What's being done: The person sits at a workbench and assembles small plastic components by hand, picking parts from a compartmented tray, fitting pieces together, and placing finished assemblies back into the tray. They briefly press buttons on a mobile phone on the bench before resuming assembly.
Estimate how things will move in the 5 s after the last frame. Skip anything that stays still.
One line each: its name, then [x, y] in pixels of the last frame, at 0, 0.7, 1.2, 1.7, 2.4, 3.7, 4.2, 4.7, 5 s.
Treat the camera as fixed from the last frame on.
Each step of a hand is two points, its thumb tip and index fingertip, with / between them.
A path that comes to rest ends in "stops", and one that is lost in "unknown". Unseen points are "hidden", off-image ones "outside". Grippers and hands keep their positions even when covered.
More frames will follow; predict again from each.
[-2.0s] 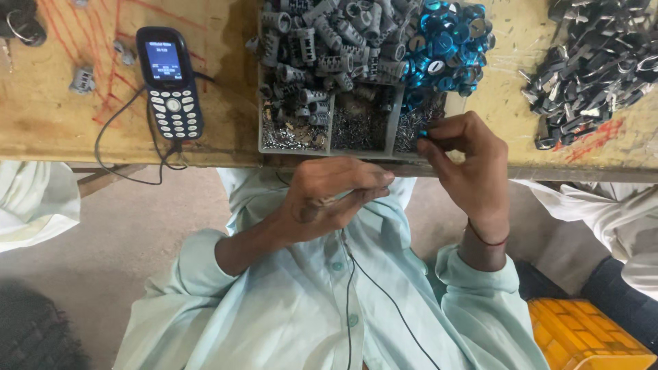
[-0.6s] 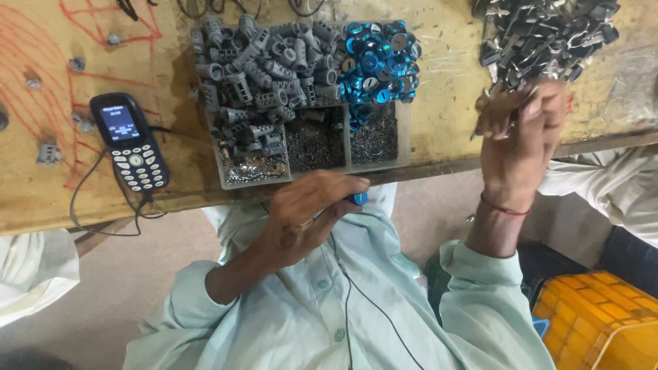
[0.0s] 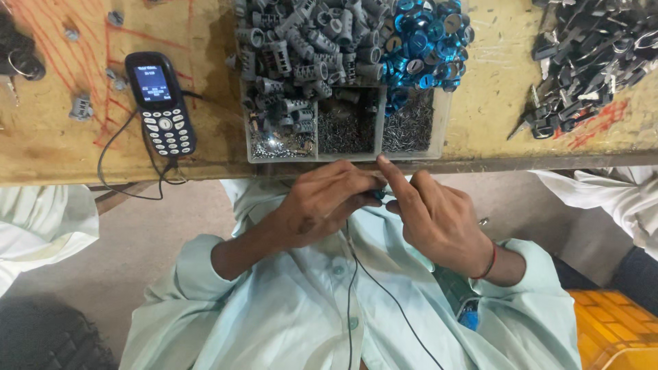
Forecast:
grey lock cylinder: [370, 192] [493, 77] stops
blue metal cap: [378, 193] [491, 87] stops
pair of black-headed keys on a ring: [391, 199] [487, 110] [479, 111] stops
left hand: [369, 203]/[376, 184] [294, 160]/[290, 149] [285, 161]/[285, 154] [280, 172]/[282, 145] [293, 151]/[283, 144] [347, 168]/[350, 155] [341, 159]/[340, 140] [346, 160]/[352, 150] [349, 162]/[356, 151]
right hand: [395, 203]/[388, 163] [478, 121]/[488, 92] [362, 144]/[365, 132] [355, 139]/[362, 130] [350, 141]/[351, 130] [372, 161]/[373, 143] [364, 158]/[365, 147] [365, 159]/[364, 130] [367, 159]/[365, 134]

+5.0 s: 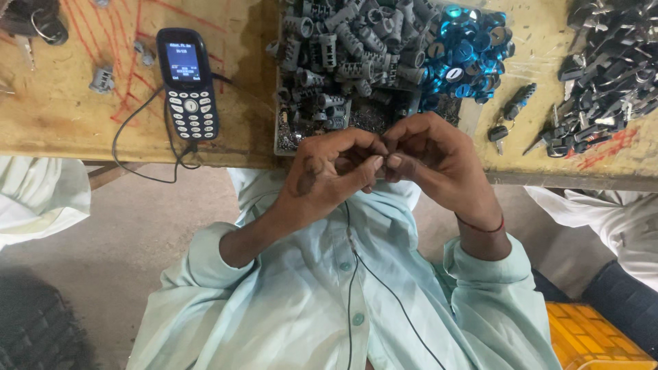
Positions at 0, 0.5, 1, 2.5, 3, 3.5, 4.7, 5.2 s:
left hand: [378, 163]/[384, 153] [378, 163]/[381, 154] [385, 162]/[394, 154] [374, 183]/[381, 177] [371, 188]/[378, 184] [367, 190]/[375, 185] [377, 183]/[371, 181] [380, 177]/[377, 166]
right hand: [394, 162]/[395, 137] [436, 150]/[444, 139] [401, 167]/[411, 160] [392, 179]/[393, 180] [387, 183]/[386, 189] [402, 169]/[405, 156] [407, 176]/[391, 164] [401, 173]/[390, 159]

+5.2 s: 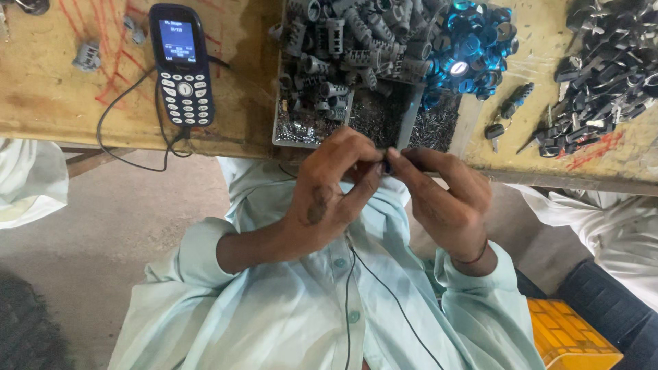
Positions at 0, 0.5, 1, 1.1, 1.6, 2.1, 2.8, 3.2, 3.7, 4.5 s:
grey lock cylinder: [524, 91] [524, 91] [524, 91] [524, 91] [524, 91] [524, 91] [410, 155] [425, 218] hidden hidden
blue metal cap: [518, 101] [518, 101] [518, 101] [518, 101] [518, 101] [518, 101] [411, 160] hidden hidden hidden
pair of black-headed keys on a ring: [500, 123] [500, 123] [500, 123] [500, 123] [500, 123] [500, 123] [415, 175] [438, 237] hidden hidden
grey lock cylinder: [383, 166] [386, 183] [388, 189] [385, 190] [400, 175] [397, 185] [397, 187] [450, 259] hidden hidden
blue metal cap: hidden hidden hidden hidden [409, 173] [408, 187] [405, 185] [446, 252] hidden hidden
left hand: [381, 171]/[379, 159] [389, 195]/[392, 181] [395, 201]/[401, 189] [395, 198]/[399, 187] [389, 192]/[393, 185] [397, 190]/[410, 170] [397, 189]/[406, 173] [391, 223]/[376, 213] [303, 150]/[306, 143] [321, 140]/[329, 126]
right hand: [401, 168]/[392, 153] [437, 119]/[447, 111] [436, 119]/[448, 112] [438, 124]/[447, 117] [422, 174]/[420, 166] [443, 172]/[452, 147] [410, 184]/[428, 172] [409, 251]/[398, 195] [393, 143]/[397, 136] [386, 135]/[395, 129]

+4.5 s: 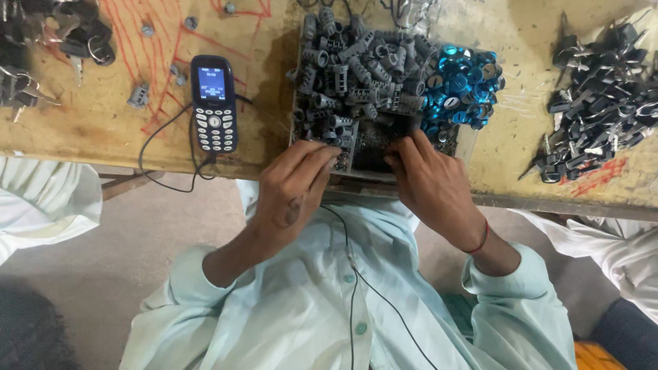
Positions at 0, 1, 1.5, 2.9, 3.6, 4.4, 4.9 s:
left hand: [329, 164]/[336, 152] [360, 174]/[365, 164] [379, 184]/[389, 169] [347, 178]/[347, 169] [358, 187]/[359, 178] [388, 189]/[393, 182] [382, 198]/[386, 191]
right hand: [389, 160]/[397, 155] [391, 161]/[396, 155] [401, 174]/[388, 178] [384, 159]/[384, 149] [481, 212]/[482, 199] [412, 186]/[419, 180] [398, 199]/[401, 192]

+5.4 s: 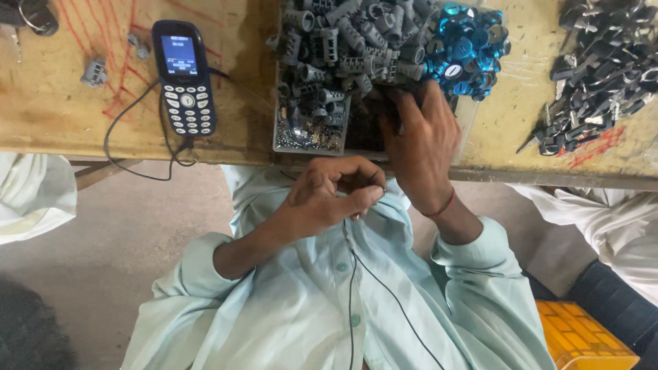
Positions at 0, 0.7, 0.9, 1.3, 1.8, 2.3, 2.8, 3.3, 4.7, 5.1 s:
grey lock cylinder: hidden [388, 176] [388, 177] [392, 182] [381, 190] [387, 189] [381, 179] [393, 180] [515, 91] [503, 96]
blue metal cap: hidden hidden hidden hidden [440, 129] [391, 189] [386, 182] [397, 184] hidden [505, 106]
pair of black-headed keys on a ring: hidden hidden hidden hidden hidden hidden [570, 87] [476, 146] [510, 112] [508, 127]
left hand: [379, 194]/[383, 190] [373, 182]/[371, 178] [375, 183]/[367, 182] [385, 188]/[383, 166] [389, 198]/[393, 185] [383, 201]/[389, 190] [391, 193]/[399, 169] [399, 193]/[411, 174] [325, 157]/[322, 145] [303, 145]/[298, 139]
right hand: [384, 113]/[395, 94] [400, 173]/[395, 163] [403, 171]/[393, 165] [385, 183]/[395, 162] [442, 131]/[454, 129] [407, 192]/[412, 174] [543, 92]/[565, 87] [479, 140]/[492, 125] [510, 133]/[533, 101] [377, 141]/[382, 132]

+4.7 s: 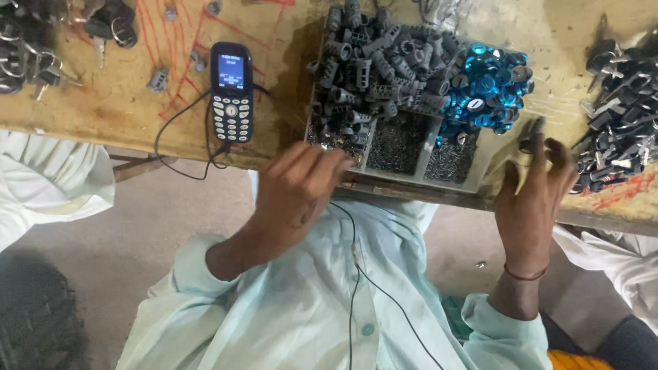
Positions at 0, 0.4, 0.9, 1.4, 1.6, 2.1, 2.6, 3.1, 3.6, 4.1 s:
pair of black-headed keys on a ring: [531, 147] [528, 161] stops
left hand: [347, 172]/[346, 161] [328, 160]/[324, 153] [330, 162]/[328, 148] [382, 171]/[384, 155] [392, 183]/[402, 166] [397, 188]/[398, 174] [395, 192]/[396, 184] [398, 193]/[394, 180] [397, 203]/[393, 193] [388, 209]/[392, 200]
right hand: [529, 167]/[553, 138] [398, 163]/[404, 154] [406, 164]/[410, 155] [422, 166]/[416, 167] [419, 178]/[412, 177] [412, 184]/[425, 171] [423, 193]/[427, 179] [410, 199]/[414, 188] [411, 207]/[411, 199] [404, 208]/[413, 182]

